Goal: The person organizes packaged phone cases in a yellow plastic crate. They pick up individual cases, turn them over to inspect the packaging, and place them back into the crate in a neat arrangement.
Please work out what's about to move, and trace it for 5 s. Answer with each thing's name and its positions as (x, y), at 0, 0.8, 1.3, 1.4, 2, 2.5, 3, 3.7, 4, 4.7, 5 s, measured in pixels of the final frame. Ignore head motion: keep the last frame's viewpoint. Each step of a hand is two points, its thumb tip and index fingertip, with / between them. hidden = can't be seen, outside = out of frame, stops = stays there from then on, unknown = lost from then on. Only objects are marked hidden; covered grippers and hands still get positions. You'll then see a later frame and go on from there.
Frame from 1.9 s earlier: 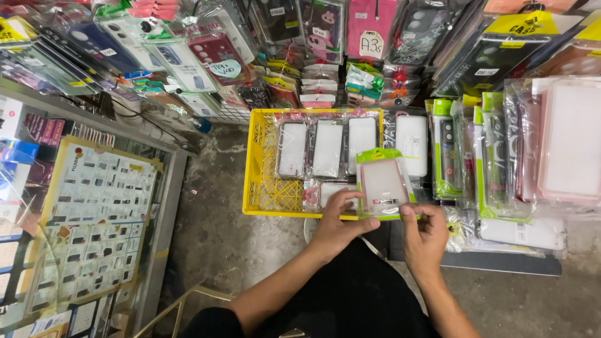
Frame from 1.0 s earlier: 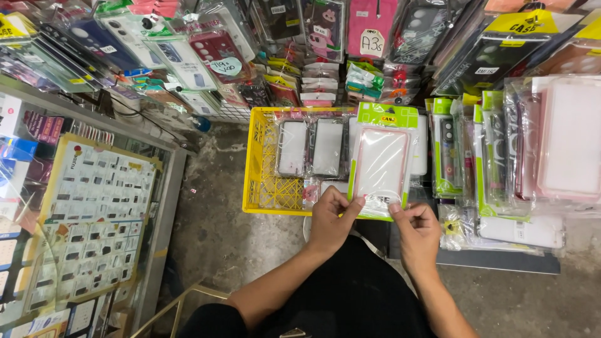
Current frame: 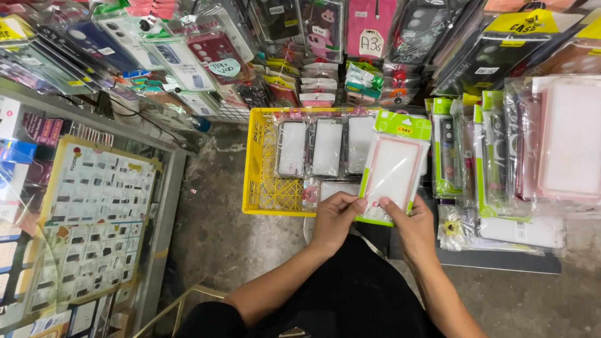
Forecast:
pink-edged phone case in green packaging: (393, 170) (361, 185) (339, 174) (334, 176) (318, 183) (330, 192) (341, 198) (342, 196) (350, 198) (348, 204) (348, 204)
clear phone case with white insert: (413, 146) (413, 146) (413, 146) (413, 146) (413, 146) (413, 146) (413, 146) (413, 146) (413, 146) (415, 150) (399, 180)
clear plastic sleeve with pink tab: (410, 148) (410, 148) (410, 148) (410, 148) (410, 148) (410, 148) (410, 148) (410, 148) (410, 148) (416, 151) (401, 177)
left hand: (362, 202)/(363, 203) (365, 216)/(362, 198) (354, 212)/(349, 195) (346, 214)/(336, 182) (308, 196)/(304, 191) (309, 201)/(304, 193) (319, 191)/(312, 200) (334, 209)/(335, 195) (337, 208)/(337, 195) (349, 200)/(345, 186) (381, 191)/(375, 182)
right hand: (384, 202)/(388, 192) (392, 207)/(382, 198) (384, 189)/(381, 191) (381, 189)/(378, 191) (357, 194)/(361, 178) (341, 228)/(345, 211) (347, 227)/(352, 208) (342, 217)/(353, 197) (358, 204)/(361, 195) (396, 182)/(406, 168) (389, 212)/(404, 188)

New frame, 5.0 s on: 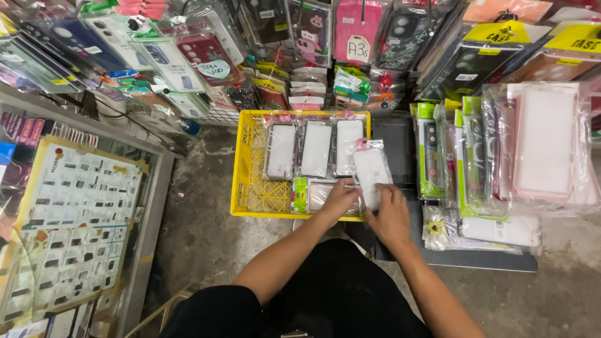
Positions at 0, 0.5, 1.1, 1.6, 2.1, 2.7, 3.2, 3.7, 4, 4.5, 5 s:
clear phone case with white insert: (373, 177) (373, 184) (369, 220) (367, 214) (366, 208) (365, 206) (362, 207) (360, 213) (369, 219) (366, 214) (370, 217)
clear plastic sleeve with pink tab: (372, 173) (372, 180) (329, 157) (324, 147) (335, 154) (330, 152) (337, 155) (338, 159) (346, 165) (345, 159) (356, 163)
left hand: (361, 190)/(355, 181) (352, 201)/(356, 184) (343, 193)/(326, 153) (341, 190)/(329, 150) (342, 187)/(338, 152) (338, 177)/(338, 152) (339, 175)/(343, 150) (342, 175)/(350, 158) (349, 189)/(355, 166) (347, 178)/(347, 174) (355, 183)/(354, 179)
right hand: (368, 210)/(380, 186) (371, 197)/(387, 186) (382, 222)/(375, 212) (380, 216)/(373, 208) (378, 215)/(373, 201) (376, 214)/(373, 201) (372, 215)/(371, 198) (370, 218)/(380, 186) (374, 215)/(377, 183) (371, 213)/(374, 186) (375, 213)/(380, 199)

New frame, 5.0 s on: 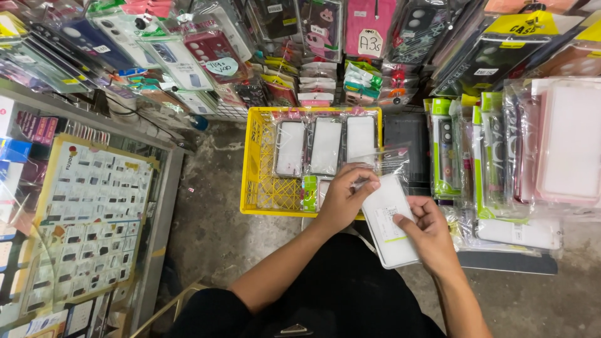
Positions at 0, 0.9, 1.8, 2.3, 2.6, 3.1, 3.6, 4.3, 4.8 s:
clear phone case with white insert: (391, 221) (392, 212) (386, 204) (374, 204) (383, 201) (379, 182) (399, 161) (402, 166) (404, 170)
clear plastic sleeve with pink tab: (379, 166) (383, 153) (375, 144) (367, 151) (375, 151) (375, 150) (400, 154) (403, 163) (404, 168)
left hand: (377, 186)/(376, 182) (362, 190)/(358, 153) (360, 192)/(360, 155) (367, 183)/(368, 172) (379, 201)/(377, 176) (378, 200)/(374, 175) (384, 222)/(384, 204) (367, 207)/(355, 176) (356, 203)/(359, 197)
right hand: (395, 216)/(400, 202) (405, 211)/(419, 187) (389, 217)/(405, 184) (382, 218)/(393, 192) (390, 212)/(402, 190) (377, 231)/(417, 182) (385, 207)/(419, 170) (401, 195)/(404, 182) (401, 197)/(407, 183)

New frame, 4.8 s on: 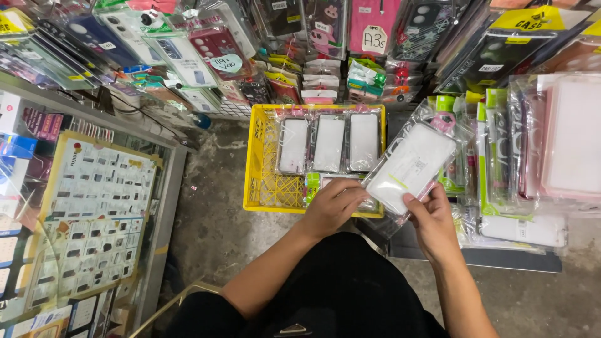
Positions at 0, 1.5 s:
clear phone case with white insert: (411, 168) (391, 163)
clear plastic sleeve with pink tab: (411, 166) (391, 160)
left hand: (362, 200)/(366, 195) (372, 217)/(370, 207)
right hand: (408, 196)/(414, 182) (406, 215)/(405, 209)

